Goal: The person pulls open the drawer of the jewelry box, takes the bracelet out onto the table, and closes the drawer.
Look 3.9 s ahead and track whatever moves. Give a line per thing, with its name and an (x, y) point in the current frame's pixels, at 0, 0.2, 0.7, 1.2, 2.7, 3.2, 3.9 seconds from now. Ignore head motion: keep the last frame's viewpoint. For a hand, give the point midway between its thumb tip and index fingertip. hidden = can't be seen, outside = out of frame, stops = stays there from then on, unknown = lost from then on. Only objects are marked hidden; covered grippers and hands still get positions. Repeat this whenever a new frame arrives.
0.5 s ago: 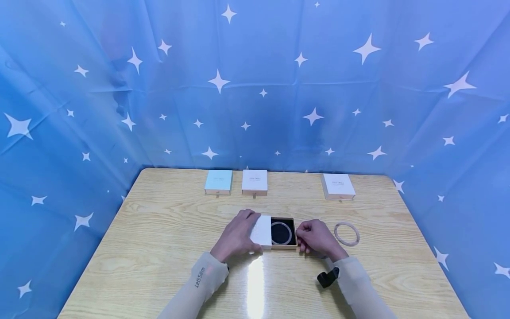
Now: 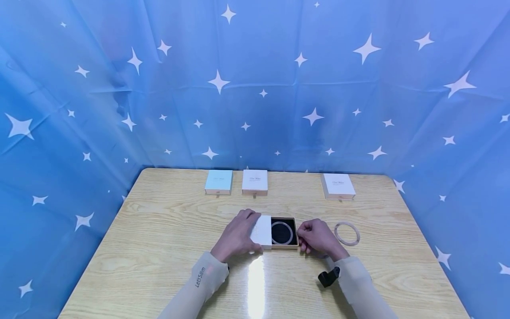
right hand: (306, 236) (305, 236) (306, 236) (305, 229) (280, 230) stops

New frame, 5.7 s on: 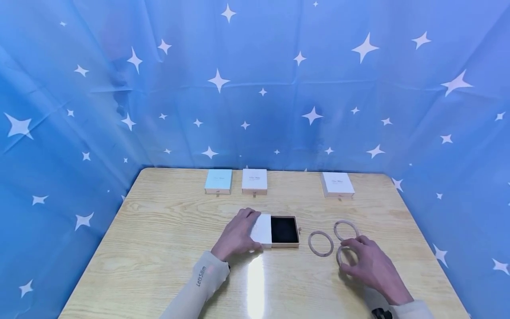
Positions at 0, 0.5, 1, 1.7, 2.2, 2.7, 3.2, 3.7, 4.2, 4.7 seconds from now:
right hand: (347, 257) (347, 262) (346, 257) (331, 229) (313, 222) (305, 227) (305, 232) (304, 232) (299, 232) (293, 232)

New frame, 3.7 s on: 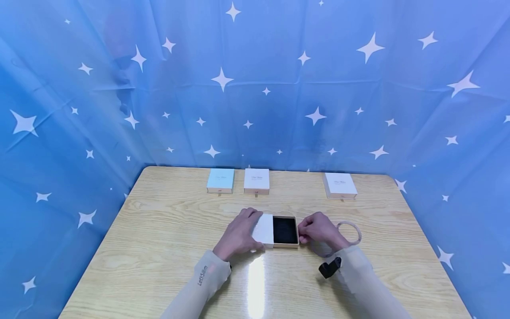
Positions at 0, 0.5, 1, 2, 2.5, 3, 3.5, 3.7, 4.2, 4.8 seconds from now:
white jewelry box with drawer: (267, 230) (267, 230) (266, 230) (264, 229) (264, 230) (260, 230) (260, 230) (260, 231) (265, 229) (277, 215)
right hand: (306, 233) (301, 232) (296, 233) (281, 232) (281, 229) (281, 219) (277, 220) (278, 221) (285, 224) (295, 221)

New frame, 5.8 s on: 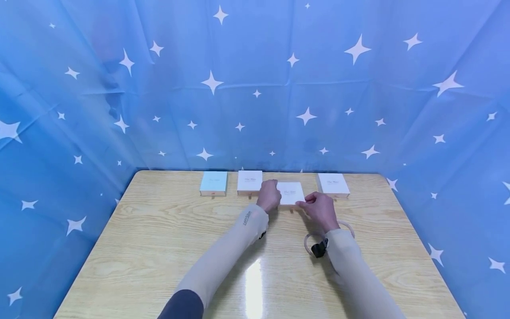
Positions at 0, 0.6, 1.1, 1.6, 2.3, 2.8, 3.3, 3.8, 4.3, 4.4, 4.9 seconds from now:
white jewelry box with drawer: (291, 194) (287, 183) stops
white jewelry box with drawer: (333, 184) (333, 184) (333, 184) (333, 184) (333, 184) (333, 185) (333, 185) (332, 190) (330, 199) (329, 200) (320, 205)
left hand: (284, 188) (282, 180) (283, 180) (291, 174) (319, 173) (328, 178) (328, 191) (326, 197) (323, 204) (322, 205) (313, 213)
right hand: (308, 202) (303, 193) (302, 192) (307, 188) (345, 183) (352, 192) (352, 194) (351, 199) (350, 205) (350, 206) (342, 208)

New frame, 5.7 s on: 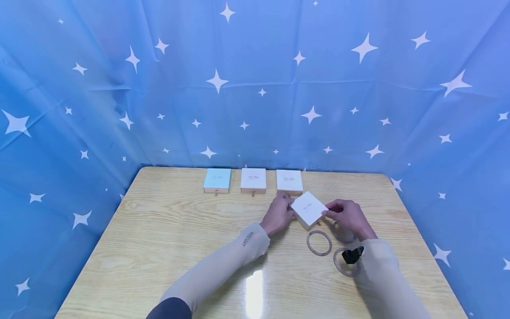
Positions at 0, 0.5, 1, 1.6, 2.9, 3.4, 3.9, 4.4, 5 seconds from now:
white jewelry box with drawer: (308, 210) (297, 215) (279, 220) (263, 226) (252, 233) (257, 233) stops
left hand: (303, 208) (292, 213) (274, 222) (260, 235) (253, 231) (266, 232) stops
right hand: (330, 211) (319, 215) (301, 218) (283, 218) (274, 219) (276, 237) stops

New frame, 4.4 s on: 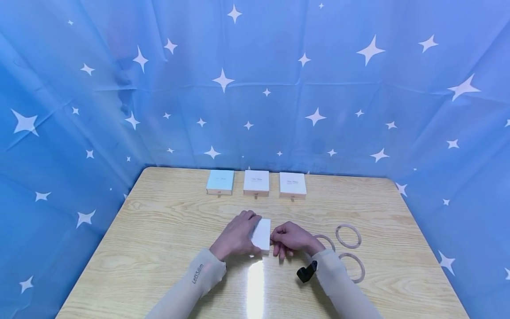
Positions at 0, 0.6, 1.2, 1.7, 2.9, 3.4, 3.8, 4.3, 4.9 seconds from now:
right hand: (278, 242) (279, 242) (283, 243) (287, 243) (302, 244) (307, 245) (308, 244) (307, 238) (290, 233)

